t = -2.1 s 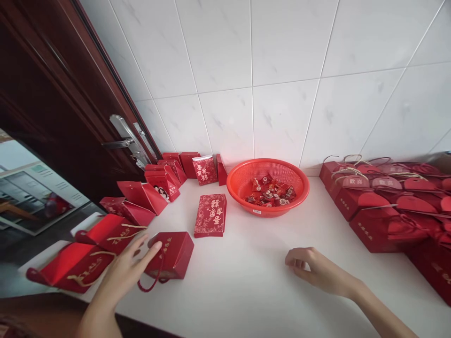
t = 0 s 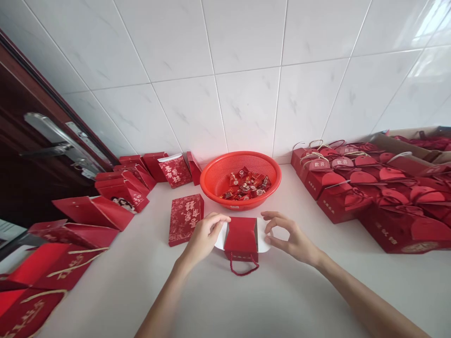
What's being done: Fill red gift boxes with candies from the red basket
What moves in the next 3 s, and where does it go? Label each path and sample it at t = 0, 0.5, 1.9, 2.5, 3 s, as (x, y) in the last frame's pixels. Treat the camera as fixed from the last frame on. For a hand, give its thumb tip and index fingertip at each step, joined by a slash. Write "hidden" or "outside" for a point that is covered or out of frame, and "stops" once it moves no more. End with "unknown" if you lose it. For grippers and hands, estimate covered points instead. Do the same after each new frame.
left hand: (223, 220)/(231, 222) (223, 228)/(227, 226) (241, 261)/(241, 227) (242, 261)/(242, 228) (237, 250)/(236, 226)
right hand: (265, 236)/(269, 237) (264, 237)/(250, 238) (257, 228)/(250, 214) (253, 200)/(248, 199) unknown

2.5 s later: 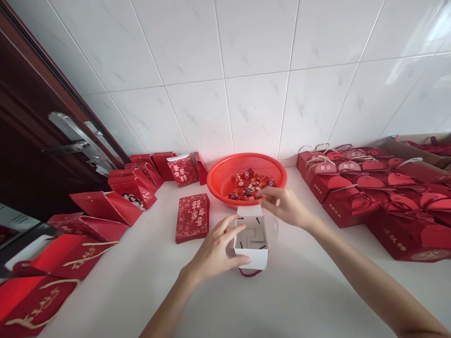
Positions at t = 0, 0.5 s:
left hand: (248, 260)/(247, 227) (243, 248)/(242, 225)

